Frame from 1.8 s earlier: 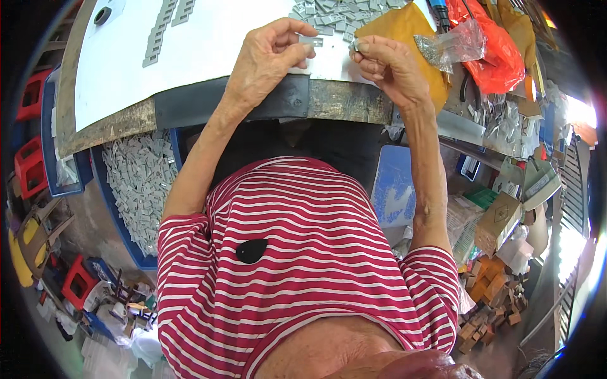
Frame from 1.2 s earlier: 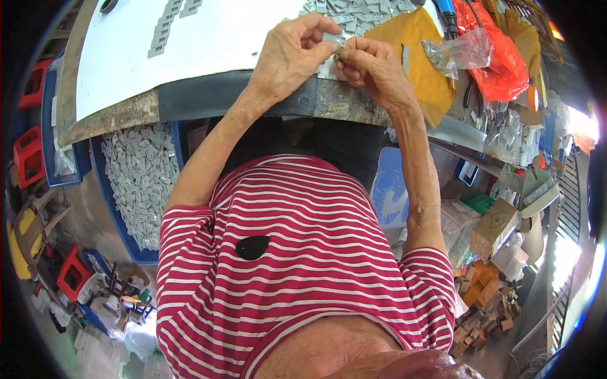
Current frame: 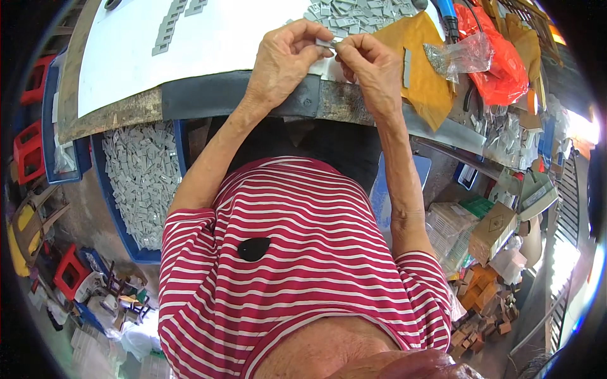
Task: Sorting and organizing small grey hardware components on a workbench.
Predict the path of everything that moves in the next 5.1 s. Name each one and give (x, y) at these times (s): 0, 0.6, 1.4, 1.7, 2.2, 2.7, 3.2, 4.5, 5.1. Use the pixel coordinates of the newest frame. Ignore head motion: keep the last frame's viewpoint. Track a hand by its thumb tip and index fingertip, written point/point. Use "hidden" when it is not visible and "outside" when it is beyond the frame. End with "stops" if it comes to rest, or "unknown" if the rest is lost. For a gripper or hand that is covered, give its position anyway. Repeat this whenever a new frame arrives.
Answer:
small grey rectangular plate: (325, 44) (325, 49) (322, 47) (323, 48) (325, 52) (326, 48) (327, 48) (247, 9) outside
left hand: (320, 49)/(329, 40) (319, 44)/(325, 38) (319, 41)/(324, 35) (318, 41)/(323, 37) (321, 43)/(326, 39) (325, 51)/(326, 43) (323, 53)/(324, 40) (249, 10)/(248, 3) (237, 1)/outside

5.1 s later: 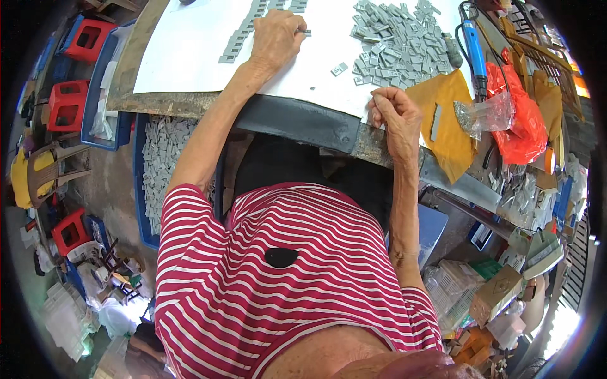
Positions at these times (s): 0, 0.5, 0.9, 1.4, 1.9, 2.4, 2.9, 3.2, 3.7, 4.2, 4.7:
small grey rectangular plate: (304, 33) (299, 16) stops
small grey rectangular plate: (339, 69) (339, 69) (339, 69) (343, 65) (343, 53) (346, 65) (348, 62) (345, 65) stops
left hand: (300, 34)/(300, 30) (294, 17)/(296, 14) (297, 19)/(298, 15) (340, 69)/(336, 61) (334, 61)/(331, 56) (335, 66)/(337, 63) (341, 64)/(343, 58) (339, 65)/(341, 60) stops

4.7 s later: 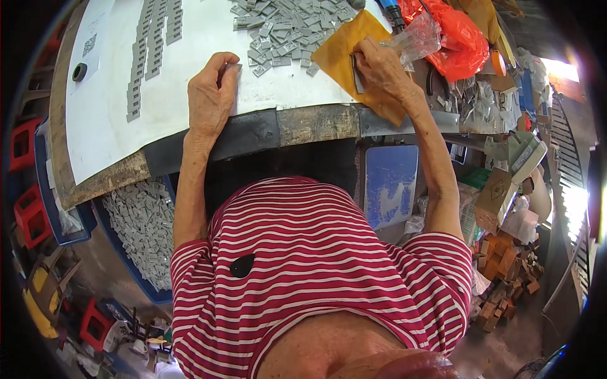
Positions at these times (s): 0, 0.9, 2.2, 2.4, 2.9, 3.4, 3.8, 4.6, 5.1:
small grey rectangular plate: (235, 67) (233, 66) (260, 74) (259, 72) (248, 70) (249, 70) (246, 72) (258, 71) (255, 73)
tiny shiny metal clip: (354, 55) (361, 53) (271, 79) (269, 76) (260, 74) (261, 75) (259, 76) (273, 84) (279, 71)
left hand: (234, 70)/(234, 61) (234, 67)/(234, 60) (264, 82)/(262, 71) (265, 81)/(262, 69) (254, 75)/(250, 63) (255, 74)/(251, 63) (253, 75)/(250, 65) (261, 79)/(259, 70) (258, 80)/(258, 71)
right hand: (360, 54)/(360, 50) (366, 53)/(365, 57) (273, 83)/(275, 89) (269, 80)/(273, 86) (261, 77)/(263, 81) (266, 75)/(266, 80) (265, 75)/(266, 82) (277, 84)/(278, 90) (285, 69)/(285, 75)

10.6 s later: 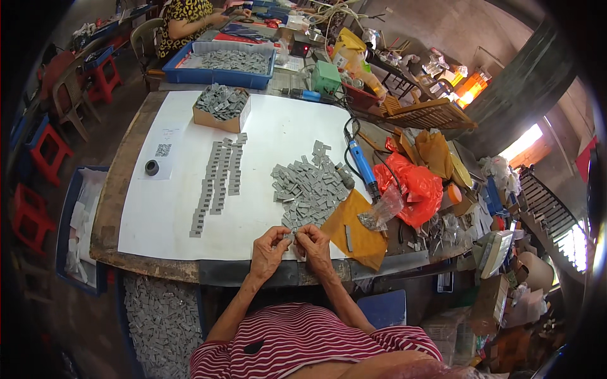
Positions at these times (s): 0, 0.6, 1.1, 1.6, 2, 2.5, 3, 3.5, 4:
left hand: (289, 241)/(289, 233) (289, 241)/(288, 234) (289, 242)/(289, 234) (288, 241)/(287, 233) (286, 241)/(287, 232) (287, 238)/(288, 228) (288, 237)/(289, 228) (283, 233)/(285, 230) (276, 229)/(283, 225)

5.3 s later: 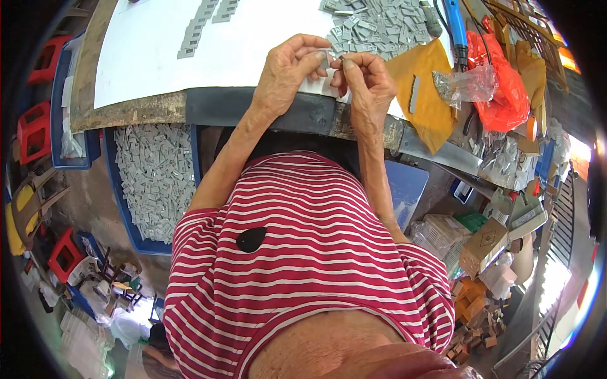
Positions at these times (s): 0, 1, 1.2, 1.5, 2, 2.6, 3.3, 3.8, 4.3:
small grey rectangular plate: (323, 59) (332, 66) (331, 68) (331, 69) (331, 67) (333, 63) stops
left hand: (323, 56)/(331, 48) (330, 60)/(334, 57) (330, 59)/(334, 59) (330, 59)/(333, 58) (328, 58)/(329, 58) (329, 59)/(332, 57) (331, 65)/(332, 52) stops
right hand: (347, 61)/(345, 61) (344, 70)/(342, 72) (343, 70)/(341, 72) (341, 70)/(339, 72) (341, 65)/(336, 63) (343, 63)/(341, 61) (346, 62)/(342, 56) stops

